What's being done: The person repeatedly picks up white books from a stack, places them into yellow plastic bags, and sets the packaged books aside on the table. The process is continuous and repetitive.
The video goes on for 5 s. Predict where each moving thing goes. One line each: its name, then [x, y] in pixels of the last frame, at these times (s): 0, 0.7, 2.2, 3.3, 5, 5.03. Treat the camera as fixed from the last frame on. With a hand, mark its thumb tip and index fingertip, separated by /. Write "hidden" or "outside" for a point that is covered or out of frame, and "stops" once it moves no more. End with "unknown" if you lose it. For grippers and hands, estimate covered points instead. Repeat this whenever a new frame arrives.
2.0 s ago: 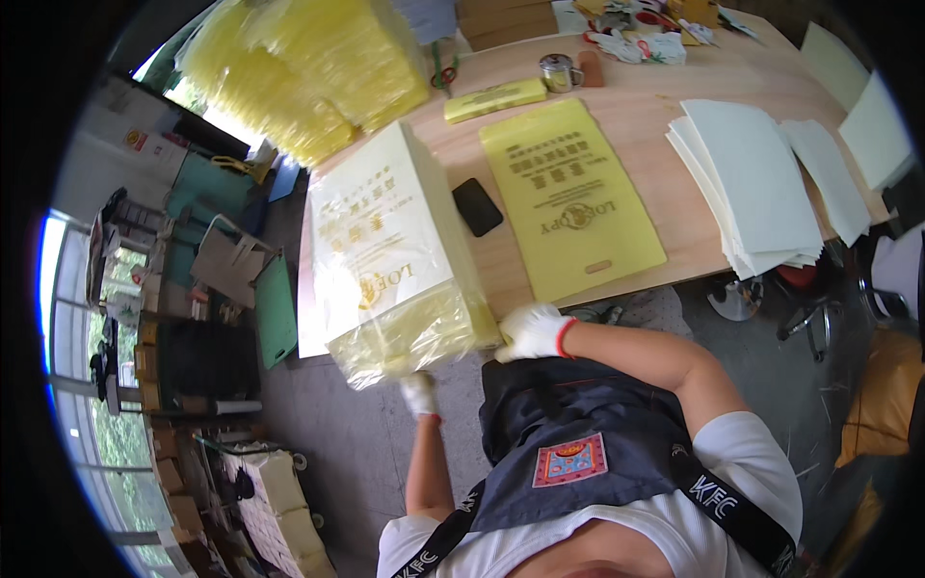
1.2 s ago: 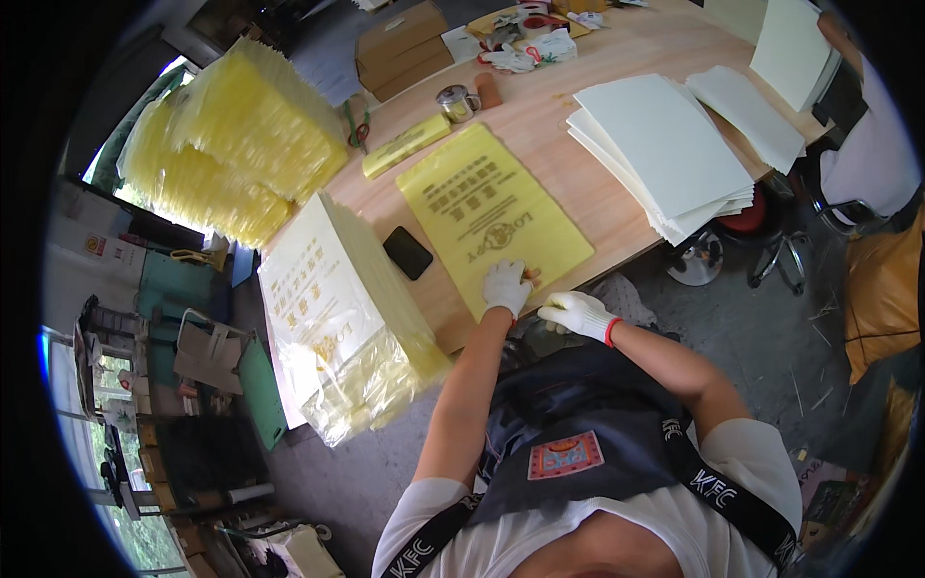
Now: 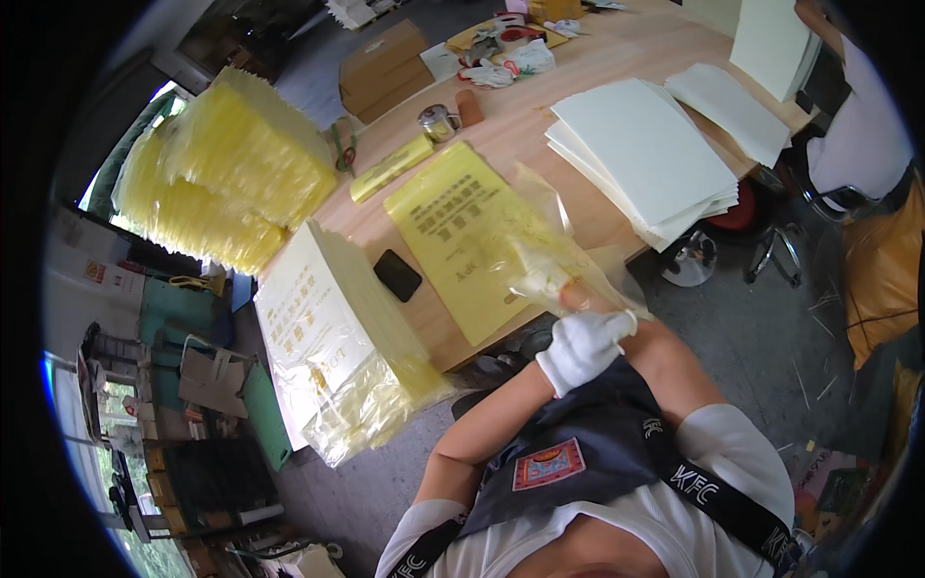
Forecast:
yellow printed plastic bag: [532, 253] [508, 234] [452, 228] [499, 318] [484, 307] [483, 306]
white paper book: [642, 147] [646, 150] [543, 285] [522, 336] [509, 318] [507, 318]
left hand: [607, 332]/[625, 317] [597, 245]/[602, 239] [545, 330]/[564, 308] [497, 432]/[487, 437] [479, 409]/[476, 410] [476, 409]/[472, 410]
right hand: [525, 286]/[525, 253] [651, 229]/[654, 225] [556, 292]/[553, 291] [620, 385]/[631, 383] [547, 399]/[526, 358] [554, 389]/[538, 348]

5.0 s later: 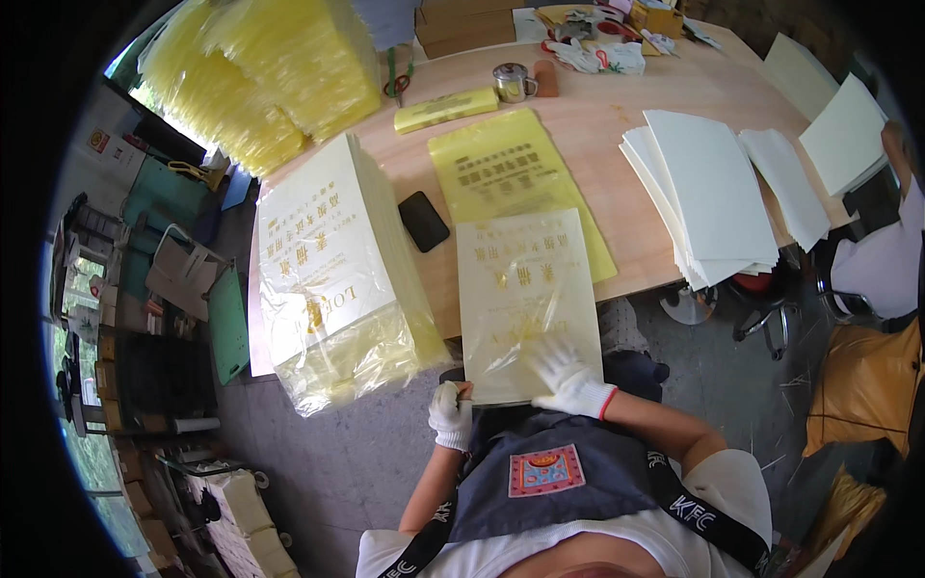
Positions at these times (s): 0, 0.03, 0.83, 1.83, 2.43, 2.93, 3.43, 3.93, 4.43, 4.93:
yellow printed plastic bag: [526, 289] [525, 288] [537, 299] [528, 285] [538, 300] [541, 338] [554, 279] [528, 276] [315, 266] [318, 266]
white paper book: [528, 303] [526, 303] [538, 313] [532, 303] [539, 314] [540, 329] [552, 261] [528, 260] [314, 248] [316, 246]
left hand: [469, 387]/[466, 388] [467, 387]/[463, 387] [477, 406]/[464, 390] [481, 398]/[473, 386] [479, 405]/[473, 407] [504, 472]/[499, 470] [493, 404]/[488, 401] [506, 354]/[503, 351] [287, 372]/[299, 379] [510, 354]/[514, 352]
right hand: [542, 395]/[533, 349] [551, 388]/[548, 343] [610, 374]/[614, 379] [593, 197]/[590, 194] [614, 385]/[623, 373] [616, 437]/[622, 428] [630, 380]/[638, 384] [585, 338]/[577, 336] [376, 291]/[408, 298] [512, 367]/[519, 374]

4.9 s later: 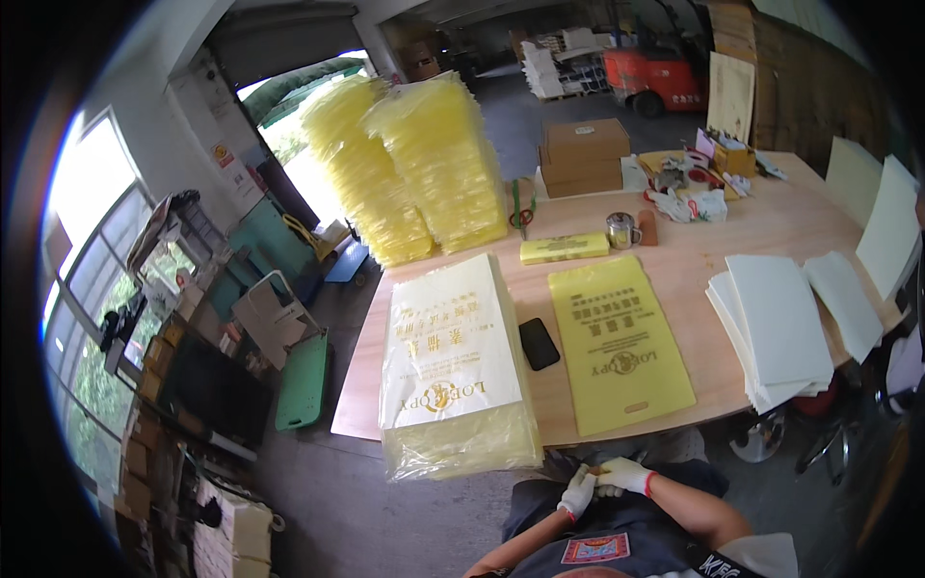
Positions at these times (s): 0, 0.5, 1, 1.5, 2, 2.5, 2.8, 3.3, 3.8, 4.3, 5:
yellow printed plastic bag: [619, 342] [619, 342] [619, 342] [619, 342] [619, 342] [615, 344] [613, 347] [642, 372] [628, 347] [636, 354] [608, 373]
white paper book: [778, 318] [778, 318] [778, 318] [778, 318] [778, 318] [778, 318] [778, 318] [778, 318] [779, 321] [759, 361] [710, 405]
left hand: [589, 473]/[593, 472] [610, 472]/[617, 476] [607, 474]/[615, 478] [633, 454]/[631, 443] [629, 415]/[623, 409] [625, 394]/[620, 398] [612, 356]/[612, 342] [703, 432]/[721, 425] [665, 412]/[669, 407] [705, 396]/[710, 394] [689, 426]/[685, 393]
right hand: [592, 481]/[595, 489] [641, 460]/[635, 465] [638, 462]/[632, 465] [634, 465]/[627, 469] [635, 465]/[628, 468] [637, 436]/[629, 443] [643, 391]/[644, 397] [642, 393]/[647, 383] [747, 392]/[753, 378] [730, 426]/[738, 418] [718, 429]/[726, 437]

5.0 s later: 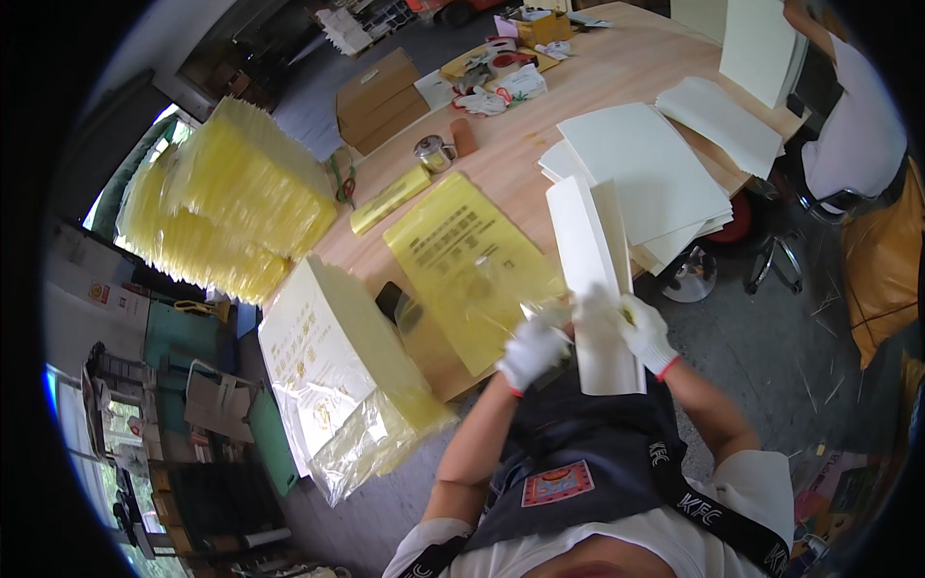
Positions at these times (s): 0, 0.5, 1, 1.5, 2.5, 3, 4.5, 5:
yellow printed plastic bag: [470, 303] [435, 336] [417, 285] [449, 267] [479, 293] [512, 352] [317, 375] [311, 381]
white paper book: [596, 286] [492, 336] [501, 328] [526, 307] [514, 361] [513, 352] [312, 361] [306, 364]
left hand: [569, 327]/[553, 292] [536, 363]/[532, 321] [543, 342]/[563, 314] [547, 366]/[567, 353] [467, 386]/[460, 387] [512, 459]/[503, 463] [300, 463]/[305, 466] [411, 453]/[397, 448]
right hand: [609, 314]/[625, 316] [579, 339]/[586, 327] [546, 340]/[553, 331] [561, 321]/[553, 311] [586, 339]/[595, 332] [614, 424]/[626, 421] [369, 380]/[397, 385] [362, 384]/[389, 389]

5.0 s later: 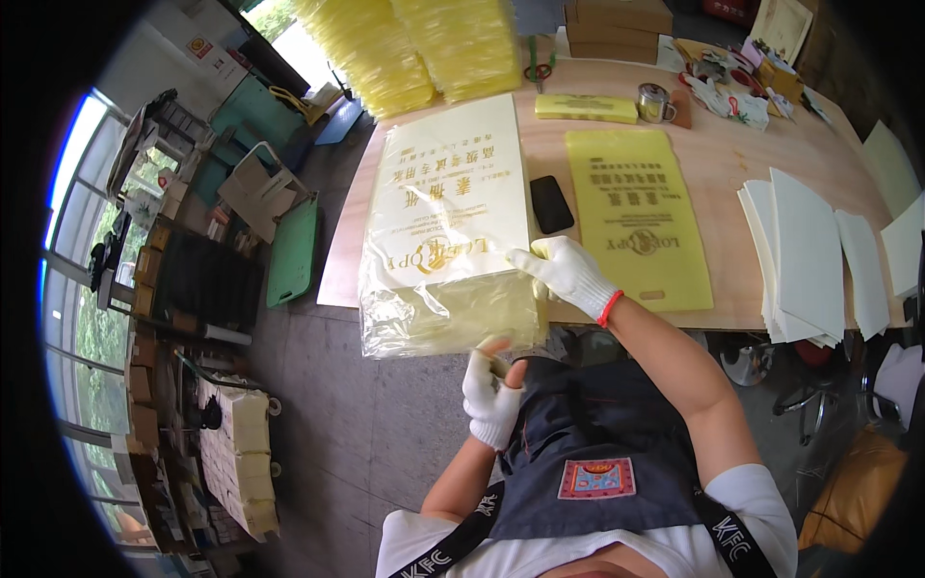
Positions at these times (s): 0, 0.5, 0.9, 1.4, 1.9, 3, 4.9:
yellow printed plastic bag: [637, 217] [637, 217] [637, 217] [637, 217] [645, 223] [663, 231] [681, 223]
white paper book: [807, 249] [807, 249] [807, 249] [807, 249] [807, 249] [807, 249] [740, 311]
left hand: [513, 358]/[498, 345] [510, 328]/[501, 308] [570, 382]/[568, 381] [650, 304]/[644, 294] [645, 297]/[634, 291] [645, 229]/[646, 215] [698, 312]/[698, 301]
right hand: [510, 256]/[526, 278] [508, 261]/[527, 280] [516, 299]/[530, 307] [666, 375]/[660, 381] [654, 372]/[646, 379] [699, 311]/[701, 319] [776, 351]/[771, 338]

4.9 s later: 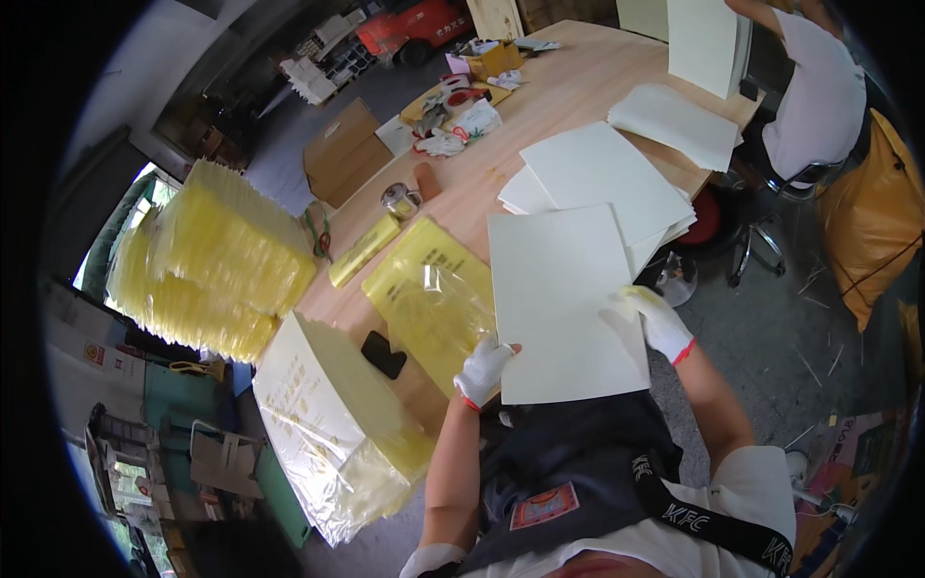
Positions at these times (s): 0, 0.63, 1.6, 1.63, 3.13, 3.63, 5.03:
yellow printed plastic bag: [448, 303] [419, 337] [462, 346] [461, 343] [444, 365] [311, 433] [308, 422]
white paper book: [567, 303] [511, 315] [497, 381] [496, 381] [438, 347] [306, 417] [302, 406]
left hand: [521, 348]/[521, 335] [397, 332]/[397, 303] [530, 398]/[531, 394] [537, 405]/[538, 401] [449, 441]/[446, 441] [308, 515]/[319, 518] [495, 357]/[488, 359]
right hand: [620, 302]/[611, 294] [591, 349]/[596, 336] [546, 404]/[542, 379] [550, 393]/[547, 368] [528, 395]/[523, 399] [353, 436]/[373, 421] [530, 409]/[539, 415]

